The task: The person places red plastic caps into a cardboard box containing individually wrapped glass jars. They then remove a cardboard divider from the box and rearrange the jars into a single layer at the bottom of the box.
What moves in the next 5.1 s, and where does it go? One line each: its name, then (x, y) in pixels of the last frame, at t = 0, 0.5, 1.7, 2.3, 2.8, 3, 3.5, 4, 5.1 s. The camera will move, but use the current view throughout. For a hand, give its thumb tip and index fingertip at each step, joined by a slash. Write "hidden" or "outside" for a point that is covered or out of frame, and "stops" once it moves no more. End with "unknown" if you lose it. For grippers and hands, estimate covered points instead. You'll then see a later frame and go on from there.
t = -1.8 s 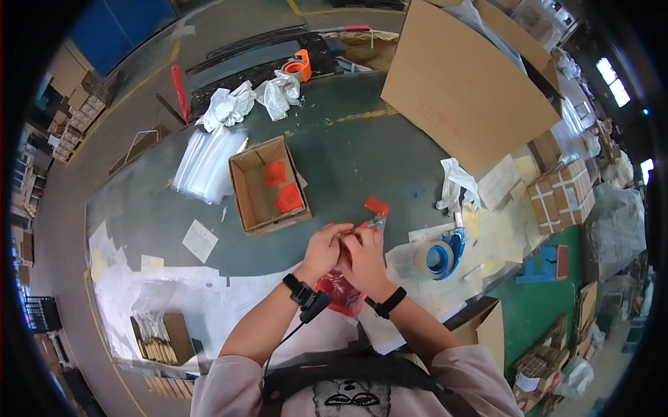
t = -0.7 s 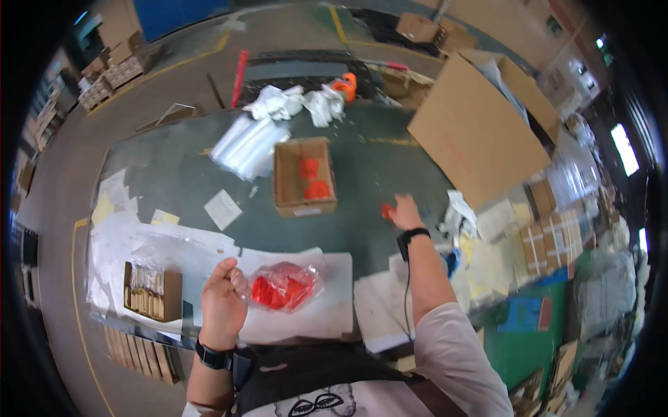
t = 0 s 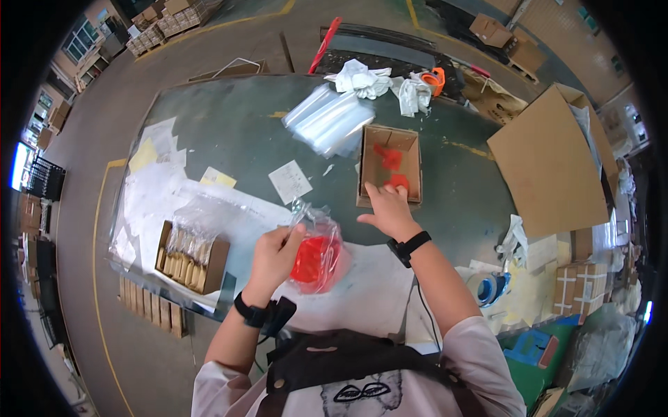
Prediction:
clear plastic bag of red packets: (315, 257) (336, 295) (361, 275) (341, 274) (341, 283) (343, 287) (330, 279) (328, 278) (445, 216)
small open cardboard box: (390, 167) (395, 249) stops
left hand: (300, 231)/(300, 243) (311, 268)/(321, 282) (395, 271)/(373, 235) (373, 260)/(355, 225) (371, 247)/(359, 228) (371, 247)/(359, 227) (373, 264)/(359, 239) (366, 280)/(343, 240) (262, 264)/(268, 250)
right hand: (367, 206)/(370, 191) (386, 335)/(387, 295) (355, 310)/(333, 287) (342, 300)/(314, 284) (352, 311)/(320, 289) (357, 319)/(325, 293) (326, 308)/(301, 281) (329, 313)/(310, 279) (489, 197)/(476, 203)

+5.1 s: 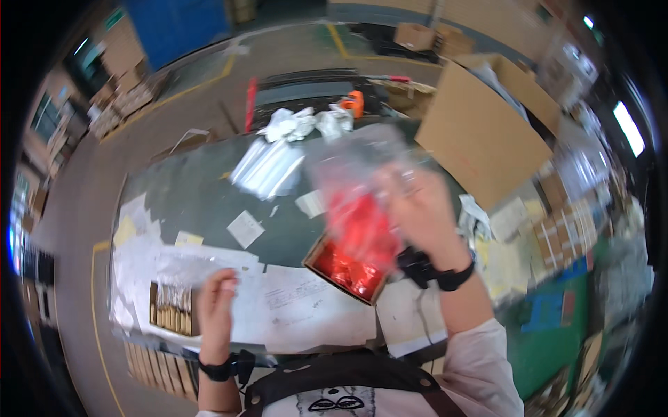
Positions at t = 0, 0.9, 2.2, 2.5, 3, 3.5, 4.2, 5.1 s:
clear plastic bag of red packets: (360, 208) (320, 159) (335, 158) stops
small open cardboard box: (348, 269) (361, 267) (418, 277) stops
large cardboard box of jars: hidden hidden (443, 405) (447, 401) (473, 402) (470, 401) (460, 396) (469, 393)
flat cardboard divider sheet: hidden hidden (437, 380) (437, 380) (437, 380) (437, 380) (458, 368) (557, 235)
left hand: (228, 284)/(232, 273) (328, 268)/(321, 258) (406, 369)/(408, 363) outside/(425, 415) (440, 394)/(439, 390) (458, 385)/(463, 366) (456, 389)/(456, 380) (523, 261)/(527, 261)
right hand: (381, 177)/(379, 188) (313, 134)/(316, 134) outside (385, 413)/(385, 416) outside outside outside outside

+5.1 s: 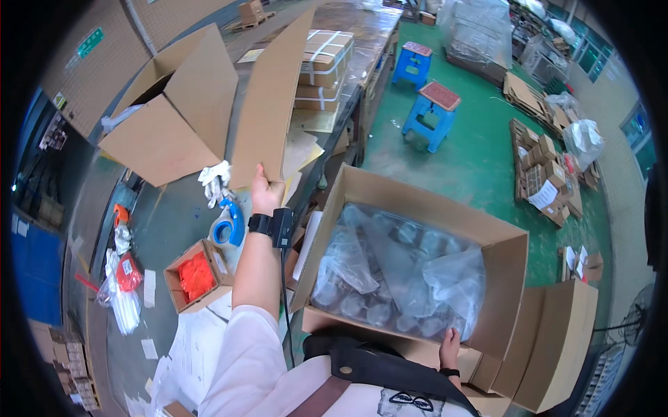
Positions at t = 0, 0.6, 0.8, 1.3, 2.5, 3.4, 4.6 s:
flat cardboard divider sheet: (269, 104) (257, 112) stops
large translucent plastic liner: (399, 273) (399, 273) (406, 279) (407, 275) (407, 264) (415, 261) (411, 276)
left hand: (254, 163)/(259, 158) (379, 312)/(382, 304) (373, 300)/(376, 294) (389, 318)/(394, 305) (330, 163)/(332, 167) (328, 292)/(325, 286) (287, 277)/(288, 279)
right hand: (448, 330)/(452, 327) (419, 307)/(420, 305) (382, 325)/(383, 323) (450, 259)/(447, 255) (510, 219)/(514, 225) (328, 269)/(329, 260) (413, 364)/(417, 342)

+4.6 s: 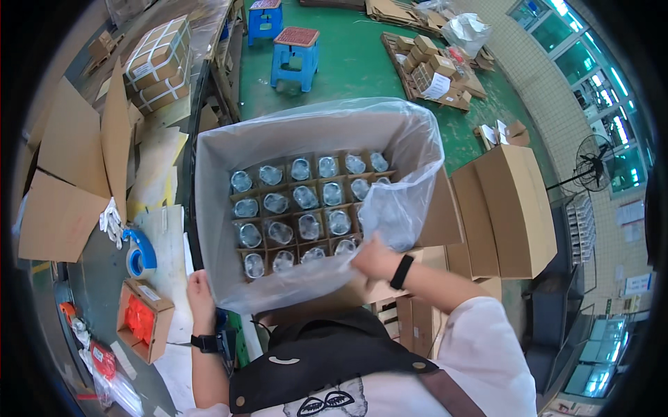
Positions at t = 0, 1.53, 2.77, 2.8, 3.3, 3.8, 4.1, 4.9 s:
large translucent plastic liner: (318, 208) (326, 204) (332, 205) (329, 208) (324, 220) (325, 215) (316, 210) (319, 218)
left hand: (204, 272)/(207, 274) (419, 282)/(431, 262) (451, 268)/(462, 250) (450, 268)/(462, 249) (380, 313)/(371, 309) (268, 276)/(243, 282) (241, 296)/(240, 295) (199, 315)/(202, 313)
right hand: (371, 291)/(362, 268) (433, 209)/(428, 212) (402, 125)/(398, 124) (404, 125)/(399, 124) (429, 211)/(422, 214) (466, 263)/(462, 264) (295, 339)/(274, 316) (320, 342)/(311, 338)

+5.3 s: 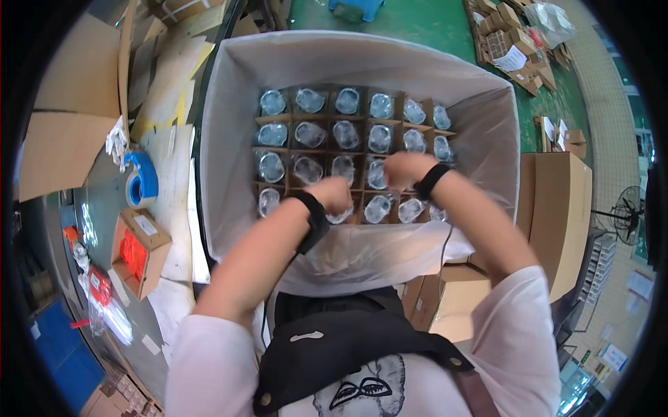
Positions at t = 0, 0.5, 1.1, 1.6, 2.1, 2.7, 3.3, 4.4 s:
left hand: (349, 207)/(343, 208) (339, 216)/(338, 215) (374, 225)/(372, 212) (374, 215)/(371, 209) (356, 203)/(352, 205) (378, 221)/(378, 211) (406, 212)/(401, 206) (404, 232)/(408, 222)
right hand: (399, 185)/(400, 183) (376, 217)/(378, 220) (386, 225)/(388, 226) (377, 212)/(380, 212) (372, 221)/(378, 221) (409, 214)/(410, 214) (426, 223)/(429, 224) (424, 215)/(429, 205)

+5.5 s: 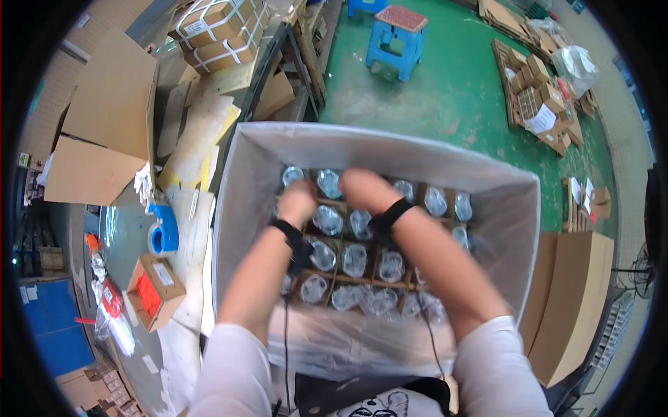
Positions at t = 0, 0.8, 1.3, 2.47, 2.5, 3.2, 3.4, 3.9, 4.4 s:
left hand: (313, 195)/(311, 191) (312, 203)/(310, 202) (320, 191)/(314, 187) (283, 192)/(283, 198) (281, 194)/(282, 200) (283, 198)/(284, 199) (299, 205)/(290, 196) (362, 223)/(364, 215) (364, 205)/(357, 194)
right hand: (347, 189)/(347, 190) (335, 192)/(341, 191) (362, 188)/(368, 188) (294, 182)/(298, 180) (293, 181)/(297, 180) (300, 181)/(305, 179) (299, 173)/(301, 175) (371, 192)/(374, 190) (370, 195)/(375, 196)

